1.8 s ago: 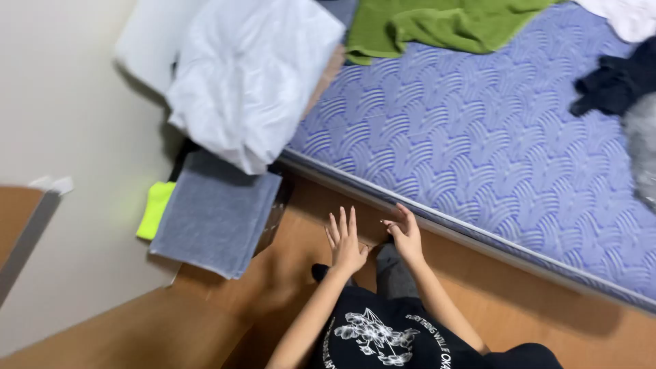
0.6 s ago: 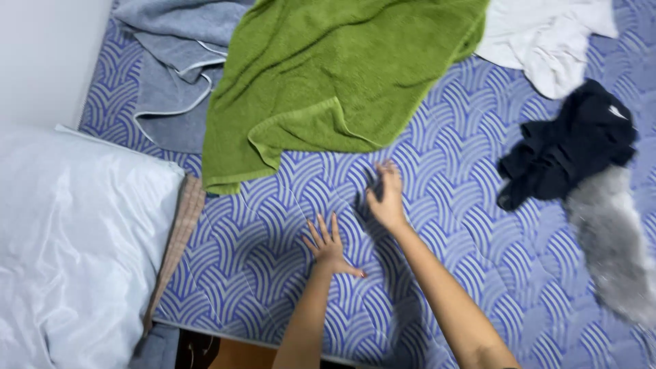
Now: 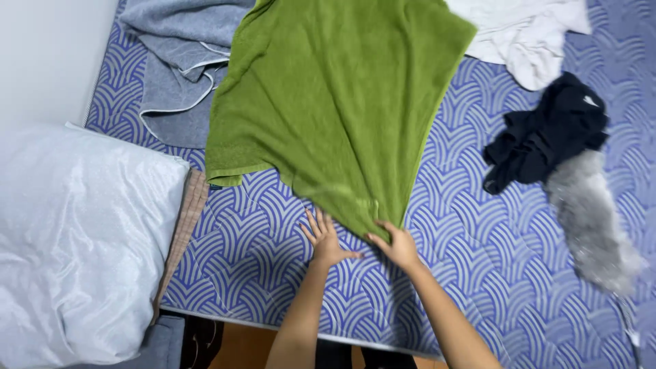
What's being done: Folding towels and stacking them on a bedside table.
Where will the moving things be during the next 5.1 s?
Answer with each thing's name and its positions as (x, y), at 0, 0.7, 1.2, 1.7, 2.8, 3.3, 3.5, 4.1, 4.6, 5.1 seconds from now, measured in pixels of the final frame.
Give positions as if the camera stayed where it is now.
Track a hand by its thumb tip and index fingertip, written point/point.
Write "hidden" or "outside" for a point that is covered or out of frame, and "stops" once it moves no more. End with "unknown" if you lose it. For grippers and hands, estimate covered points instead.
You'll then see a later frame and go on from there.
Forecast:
green bath towel: (338, 87) (366, 185) (376, 200) (381, 200) (385, 170) (530, 159) (406, 147) (423, 205) (434, 231) (432, 270)
left hand: (362, 257)/(322, 211) (361, 343)/(369, 320) outside (392, 365)/(397, 347) (307, 293)/(308, 287) (357, 291)/(347, 272) (319, 318)/(322, 304) (337, 260)/(331, 246) (274, 319)/(267, 302) (273, 303)/(272, 291)
right hand: (369, 237)/(378, 222) outside outside/(415, 336) outside (467, 347)/(483, 339) outside (457, 339)/(460, 341) (574, 323)/(593, 319) outside outside

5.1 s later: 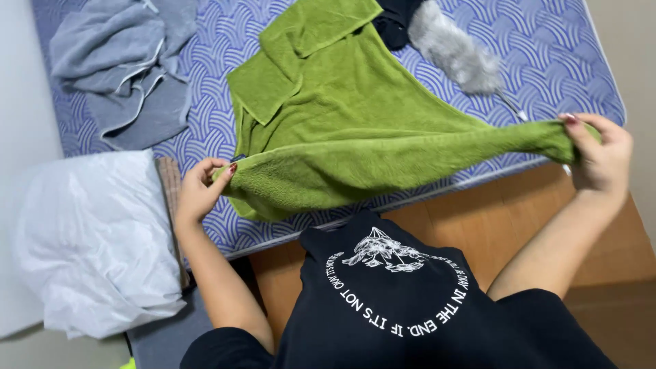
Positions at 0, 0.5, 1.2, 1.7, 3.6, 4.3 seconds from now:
green bath towel: (343, 113) (345, 100) (355, 100) (351, 94) (346, 99) (322, 28)
left hand: (232, 171)/(230, 168) (405, 178)/(412, 162) (394, 198)/(414, 179) (403, 194)/(401, 183) (332, 69)/(333, 65) (250, 59)/(249, 48)
right hand: (568, 122)/(569, 118) (424, 181)/(418, 159) (422, 204)/(426, 177) (419, 204)/(434, 189) (520, 159)/(515, 150) unknown

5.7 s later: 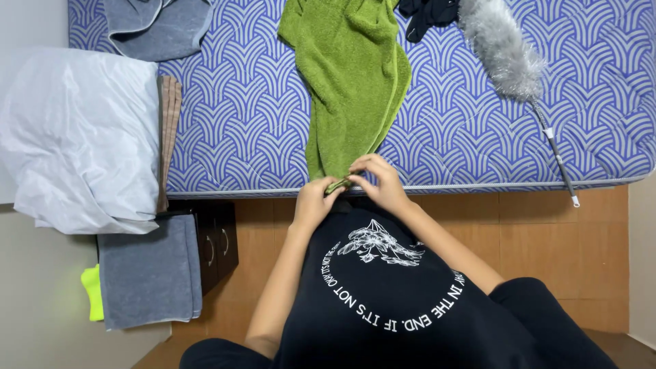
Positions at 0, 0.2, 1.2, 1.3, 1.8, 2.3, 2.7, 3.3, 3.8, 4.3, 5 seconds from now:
green bath towel: (348, 72) (355, 71) (353, 59) (354, 60) (339, 77) (242, 169) (285, 135) (388, 80) (374, 141) (367, 65) (376, 137)
left hand: (343, 191)/(339, 182) (343, 200)/(342, 191) (327, 216)/(324, 205) (317, 228)/(315, 214) (200, 283)/(194, 273) outside outside (141, 151)/(143, 142) (178, 174)/(179, 180) (89, 104)/(80, 86) (310, 205)/(304, 206)
right hand: (354, 177)/(355, 170) (383, 142)/(379, 133) (385, 126)/(383, 121) (386, 125)/(383, 118) (364, 86)/(375, 77) (356, 63)/(362, 48) (439, 17)/(446, 13) (510, 141)/(512, 137) (479, 175)/(479, 178) (570, 96)/(572, 89) (434, 195)/(431, 191)

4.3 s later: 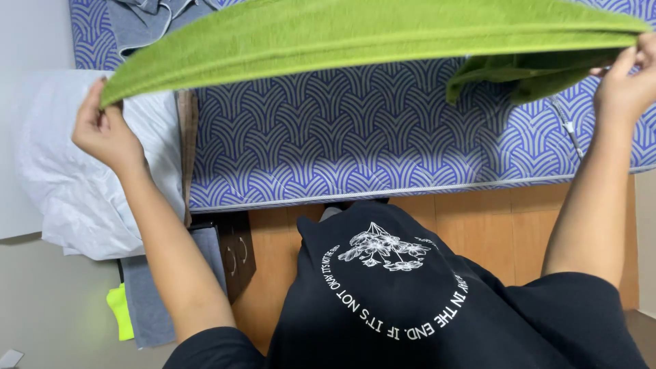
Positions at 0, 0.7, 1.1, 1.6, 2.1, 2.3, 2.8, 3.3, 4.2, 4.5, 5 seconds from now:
green bath towel: (410, 36) (400, 113) (383, 111) (377, 116) (375, 115) (375, 110) (387, 103) (399, 81) (387, 128) (387, 128) (366, 131)
left hand: (110, 99)/(99, 80) (328, 189)/(322, 190) (355, 160)/(355, 166) (304, 167)/(300, 175) (283, 166)/(292, 165) (258, 167)/(267, 169) (257, 166)/(261, 169) (226, 111)/(226, 117) (232, 194)/(233, 193) (306, 196)/(305, 196) (404, 183)/(406, 185)
right hand: (621, 56)/(623, 49) (463, 170)/(460, 167) (471, 167)/(470, 165) (469, 169)/(468, 167) (470, 169)/(470, 167) (479, 163)/(481, 164) (492, 147)/(494, 147) (531, 92)/(534, 95) (466, 193)/(470, 189) (461, 192)/(464, 190) (441, 196)/(444, 194)

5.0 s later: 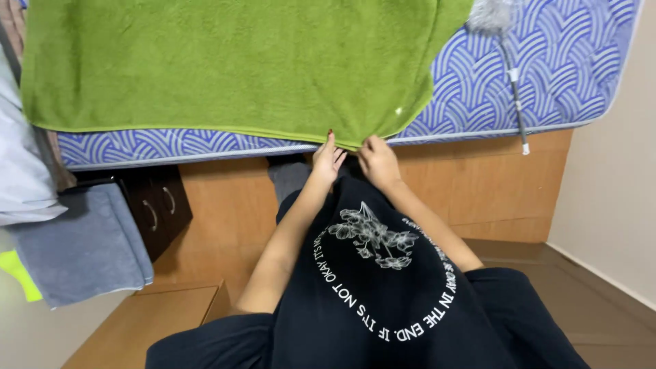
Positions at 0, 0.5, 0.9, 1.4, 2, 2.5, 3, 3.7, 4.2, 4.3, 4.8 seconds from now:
green bath towel: (277, 62) (287, 63) (295, 60) (283, 43) (268, 9) (262, 37) (307, 55) (310, 85) (297, 85) (300, 87) (312, 78)
left hand: (331, 133)/(336, 135) (315, 130)/(319, 126) (313, 136)/(318, 133) (297, 119)/(300, 116) (267, 51)/(276, 44) (237, 91)/(245, 79) (257, 87)/(267, 79) (303, 136)/(306, 135) (276, 125)/(284, 121) (276, 127)/(283, 123) (276, 119)/(282, 116)
right hand: (359, 153)/(362, 150) (402, 116)/(401, 110) (387, 106)/(382, 104) (396, 65)/(381, 70) (327, 91)/(316, 93) (337, 46)/(318, 42) (470, 49)/(456, 32) (463, 120)/(451, 129) (448, 112)/(453, 117) (445, 113)/(458, 118) (430, 77)/(437, 72)

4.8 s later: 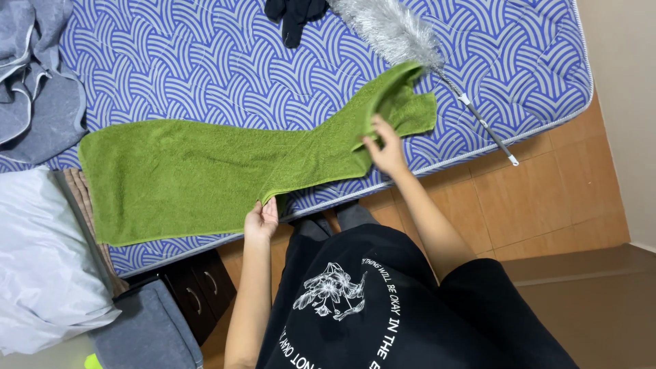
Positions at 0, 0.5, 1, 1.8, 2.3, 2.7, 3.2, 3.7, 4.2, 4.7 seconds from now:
green bath towel: (272, 164) (271, 168) (269, 181) (300, 201) (269, 187) (237, 156) (263, 188) (245, 190) (226, 220) (214, 235)
left hand: (257, 202)/(262, 197) (259, 206)/(265, 199) (255, 210)/(264, 205) (293, 218)/(302, 222) (191, 194)/(195, 188) (149, 240)/(154, 220) (242, 247)/(246, 242) (237, 253)/(241, 249) (216, 264)/(224, 264) (215, 294)/(221, 282)
right hand: (368, 136)/(373, 131) (426, 133)/(429, 137) (439, 142)/(438, 140) (580, 234)/(574, 224) (590, 78)/(584, 69) (509, 148)/(507, 136) (469, 228)/(467, 224) (386, 176)/(393, 166) (217, 177)/(214, 155) (229, 188)/(242, 179)

